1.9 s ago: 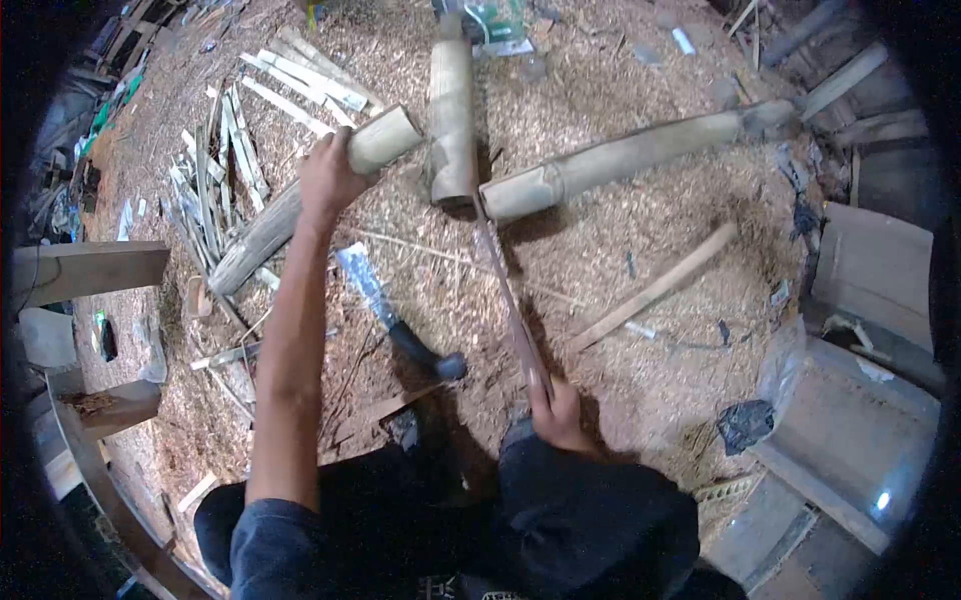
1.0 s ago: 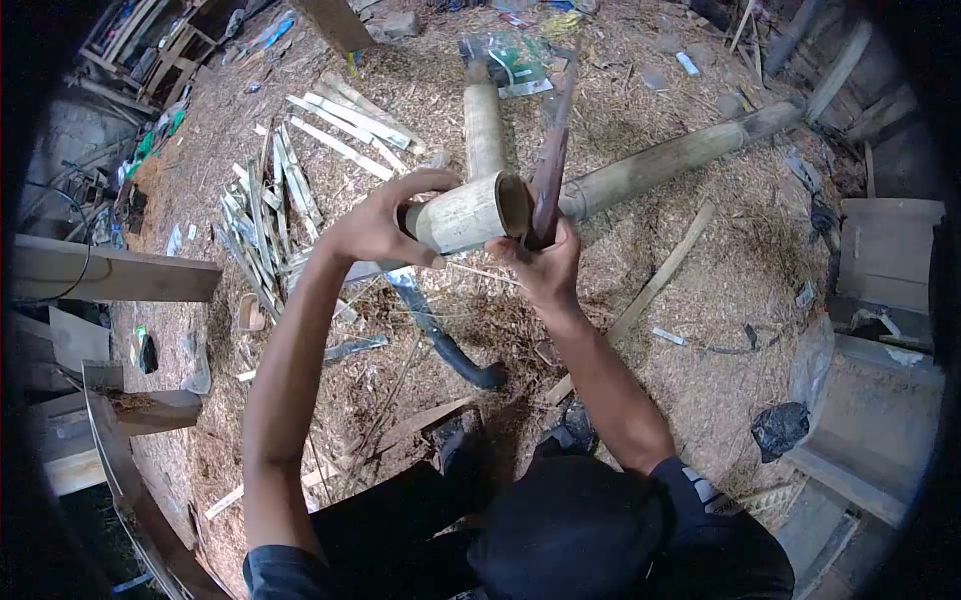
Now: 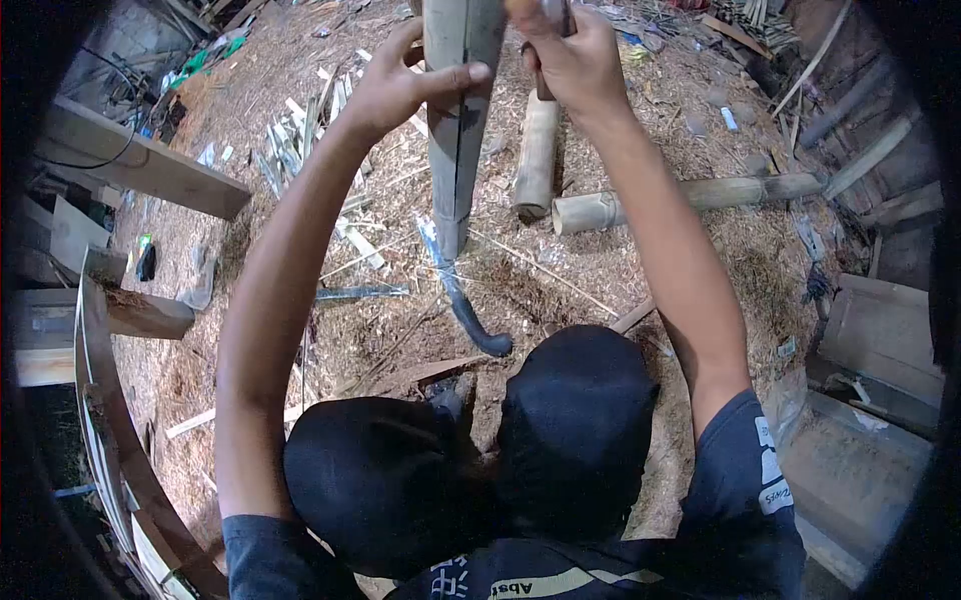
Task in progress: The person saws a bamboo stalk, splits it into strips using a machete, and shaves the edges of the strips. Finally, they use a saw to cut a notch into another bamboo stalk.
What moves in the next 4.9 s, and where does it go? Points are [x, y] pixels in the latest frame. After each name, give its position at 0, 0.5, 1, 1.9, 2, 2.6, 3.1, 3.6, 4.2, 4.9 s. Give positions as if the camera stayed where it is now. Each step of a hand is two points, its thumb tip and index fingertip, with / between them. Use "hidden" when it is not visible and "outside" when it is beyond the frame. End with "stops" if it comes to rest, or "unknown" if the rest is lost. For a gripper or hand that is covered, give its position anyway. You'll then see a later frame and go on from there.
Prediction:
hand saw with brown handle: [556, 22] [503, 156] [507, 127] [549, 144] stops
machete with black handle: [455, 294] [455, 294] [455, 294] [455, 294] [444, 270] [502, 265] [496, 243] [353, 19] [346, 26] [364, 34]
bamboo section with black mark: [458, 112] [405, 137] [437, 124] [399, 130] [392, 130] [359, 112] [364, 118] [391, 116] stops
left hand: [482, 77]/[452, 31] [378, 61]/[382, 59] [451, 123]/[431, 88] [401, 99]/[389, 80] [393, 108]/[379, 86] [336, 92]/[325, 76] [375, 110]/[351, 85] [413, 132]/[374, 92] [411, 129]/[368, 90] [392, 133]/[359, 87]
right hand: [505, 27]/[510, 33] [501, 200]/[519, 206] [502, 177]/[520, 183] [463, 286]/[464, 277] [465, 301]/[458, 286] [498, 293]/[512, 293] [497, 279]/[513, 276] [356, 95]/[403, 60] [340, 81]/[388, 47] [362, 91]/[406, 63]

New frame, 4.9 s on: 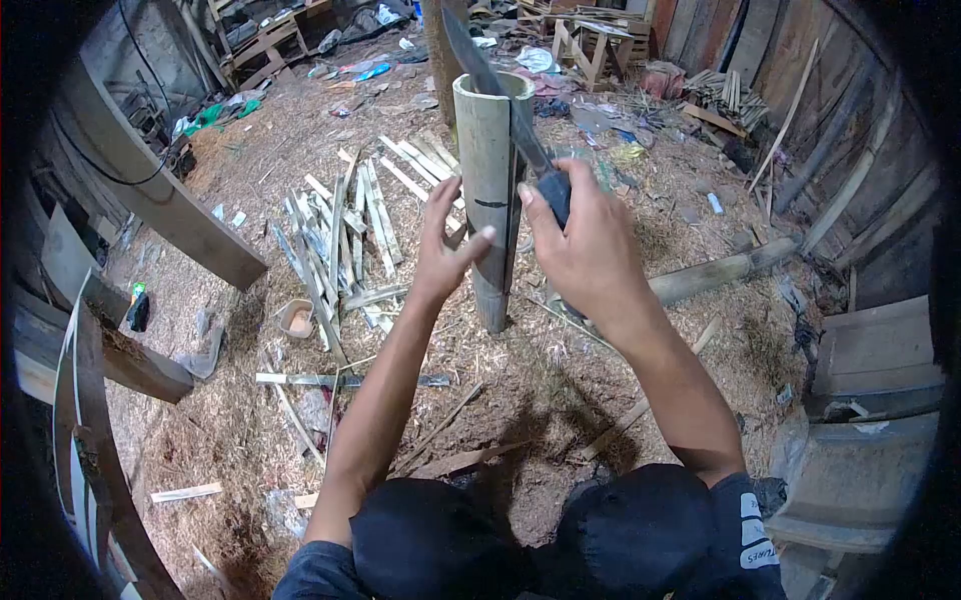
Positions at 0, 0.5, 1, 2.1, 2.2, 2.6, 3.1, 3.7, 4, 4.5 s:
machete with black handle: [526, 138] [515, 250] [514, 337] [508, 332] [505, 322] [588, 333] [664, 329] [696, 356] [612, 396] [612, 396]
bamboo section with black mark: [491, 217] [484, 210] [500, 230] [427, 243] [427, 245] [554, 247] [597, 344] [606, 349] [601, 351] [546, 361]
split bamboo half: hidden hidden [544, 189] [631, 345] [631, 345] [631, 345] [631, 345] [631, 345] [629, 346] [568, 357]
left hand: [493, 229]/[454, 179] [504, 112]/[452, 75] [538, 143]/[493, 92] [411, 225]/[415, 202] [439, 250]/[436, 228] [555, 298]/[519, 241] [595, 364]/[602, 319] [594, 370]/[605, 328] [587, 369]/[597, 328] [534, 354]/[549, 325]
right hand: [533, 192]/[557, 174] [514, 279]/[533, 257] [514, 359]/[524, 347] [506, 352]/[522, 364] [507, 354]/[523, 367] [580, 341]/[595, 330] [646, 387]/[663, 382] [669, 388]/[695, 369] [631, 374]/[641, 334] [583, 389]/[587, 341]

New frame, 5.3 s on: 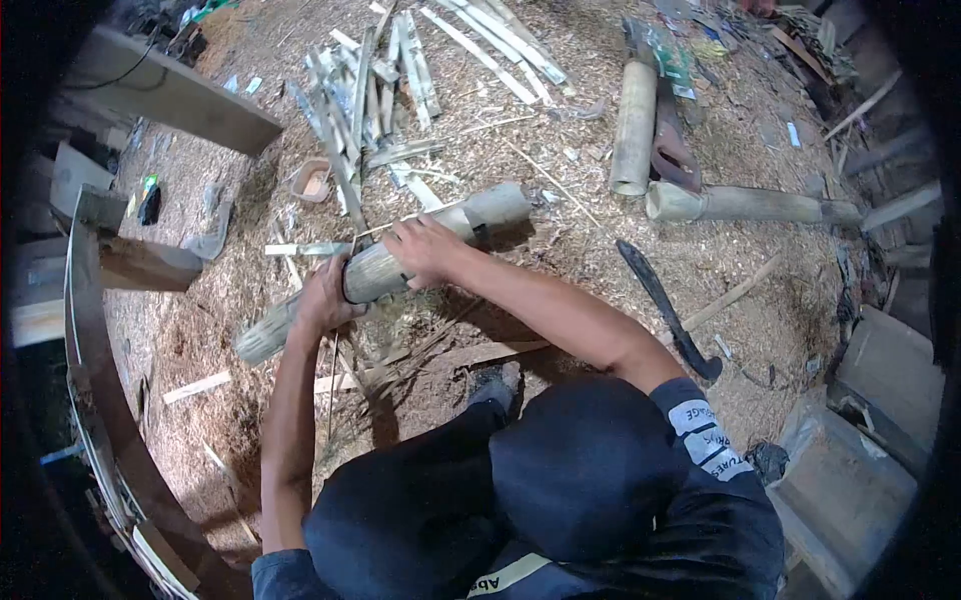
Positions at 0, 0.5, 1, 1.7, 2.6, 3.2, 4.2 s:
machete with black handle: [667, 310] [667, 310] [667, 310] [635, 253] [662, 312] [751, 56] outside
bamboo section with black mark: [383, 267] [380, 278] [354, 273] [477, 127] [646, 183] [563, 56] [497, 10]
split bamboo half: [387, 280] [363, 297] [319, 300] hidden hidden [292, 323] [292, 323]
left hand: [366, 310]/[349, 254] [461, 254]/[442, 199] [410, 259]/[395, 206] [613, 5]/outside [723, 117]/[701, 116] outside outside
right hand: [417, 280]/[392, 235] [484, 239]/[485, 188] [444, 246]/[441, 193] [632, 256]/[639, 238] [673, 339]/[692, 334] [743, 90]/[737, 91] outside

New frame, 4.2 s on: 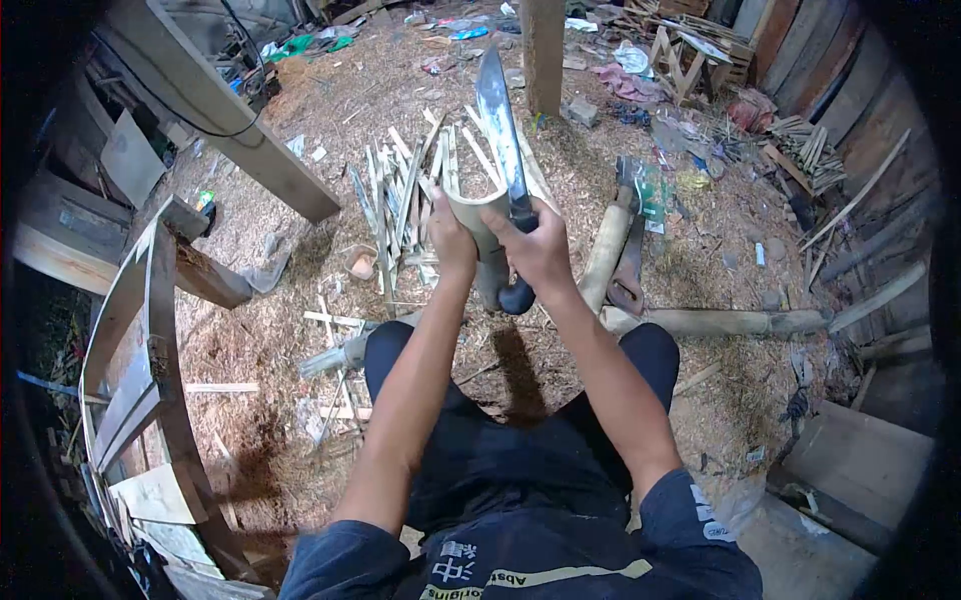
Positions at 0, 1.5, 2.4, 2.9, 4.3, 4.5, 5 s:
machete with black handle: [510, 168] [508, 214] [513, 131] [527, 152] [510, 182] [522, 184] [553, 182]
bamboo section with black mark: [483, 240] [462, 242] [491, 193] [488, 295] [496, 290] [497, 286] [501, 295]
left hand: [429, 193]/[468, 192] [407, 221]/[405, 213] [504, 243]/[489, 209] [462, 217]/[458, 184] [448, 181]/[489, 186] [443, 188]/[478, 191] [476, 199]/[491, 194]
right hand: [485, 210]/[504, 222] [498, 290]/[507, 272] [483, 213]/[516, 181] [510, 235]/[522, 211] [498, 257]/[511, 237] [500, 254]/[512, 235] [525, 242]/[537, 231]

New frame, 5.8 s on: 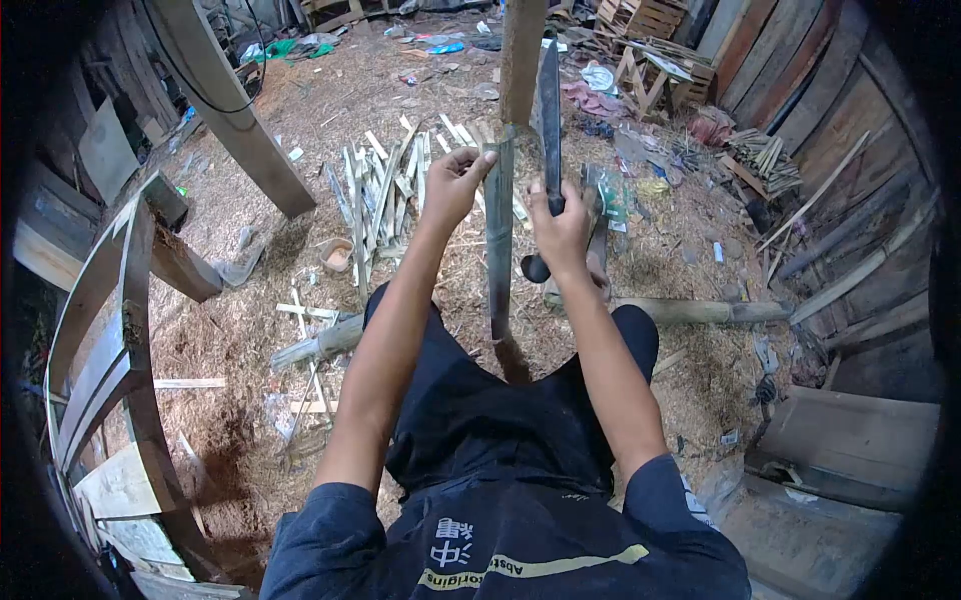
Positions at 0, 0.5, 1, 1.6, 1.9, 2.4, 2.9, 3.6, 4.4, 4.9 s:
machete with black handle: [551, 150] [501, 149] [497, 149] [504, 163] [508, 163] [486, 207] [482, 217] [486, 315] [477, 288] [513, 291]
bamboo section with black mark: [499, 240] [477, 218] [478, 216] [483, 218] [488, 215] [479, 227] [480, 226] [528, 231] stops
narrow bamboo strip: hidden hidden hidden hidden hidden hidden hidden [458, 206] [426, 224] [445, 273]
left hand: [493, 154]/[492, 166] [478, 140]/[480, 147] [473, 136]/[475, 141] [456, 141]/[448, 135] [462, 63]/[458, 61] [483, 138]/[477, 132] [478, 143]/[472, 137] [460, 147]/[456, 141] [449, 254]/[451, 255] [461, 282]/[449, 278]
right hand: [535, 188]/[541, 193] [502, 196]/[510, 183] [497, 184]/[505, 178] [507, 201]/[517, 200] [514, 207]/[522, 206] [491, 246]/[490, 248] [482, 244]/[486, 251] [490, 325]/[491, 333] [477, 311]/[486, 314] [504, 309]/[512, 317]

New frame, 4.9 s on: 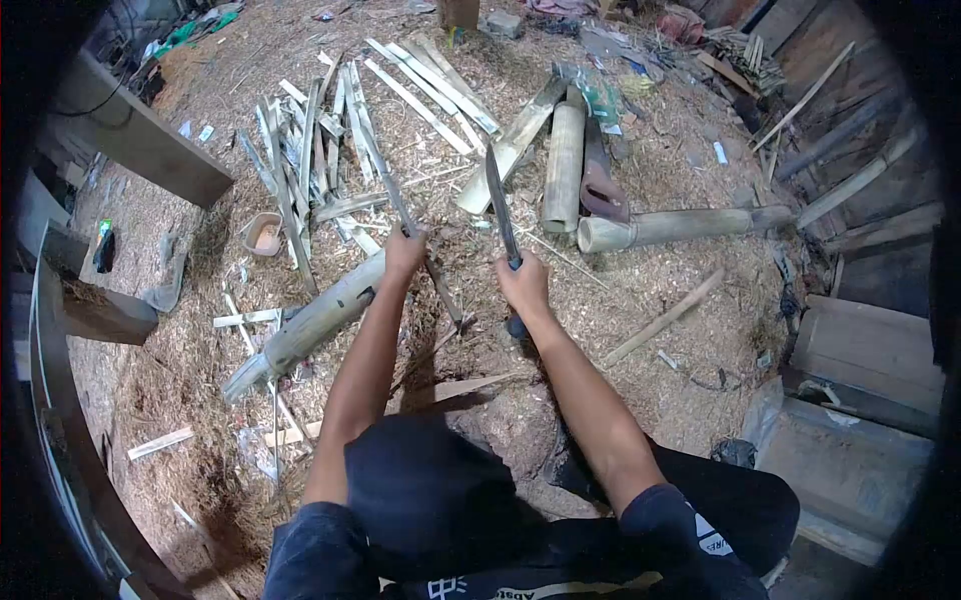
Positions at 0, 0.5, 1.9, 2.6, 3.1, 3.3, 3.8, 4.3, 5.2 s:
machete with black handle: [506, 228] [510, 166] [543, 57] outside outside outside outside outside [489, 82]
bamboo section with black mark: [510, 147] [528, 124] [430, 54] [452, 74] [451, 80] [461, 89] [471, 101] [494, 76] [474, 83]
left hand: [429, 230]/[411, 227] [481, 192]/[471, 182] [436, 78]/[437, 81] [459, 36]/[455, 38] [455, 31]/[449, 31] [461, 44]/[459, 41] [476, 55]/[474, 51] unknown
right hand: [499, 256]/[510, 264] [492, 183]/[506, 200] [502, 113]/[509, 113] [470, 16]/[489, 12] outside outside outside [535, 1]/outside [518, 139]/[510, 131]

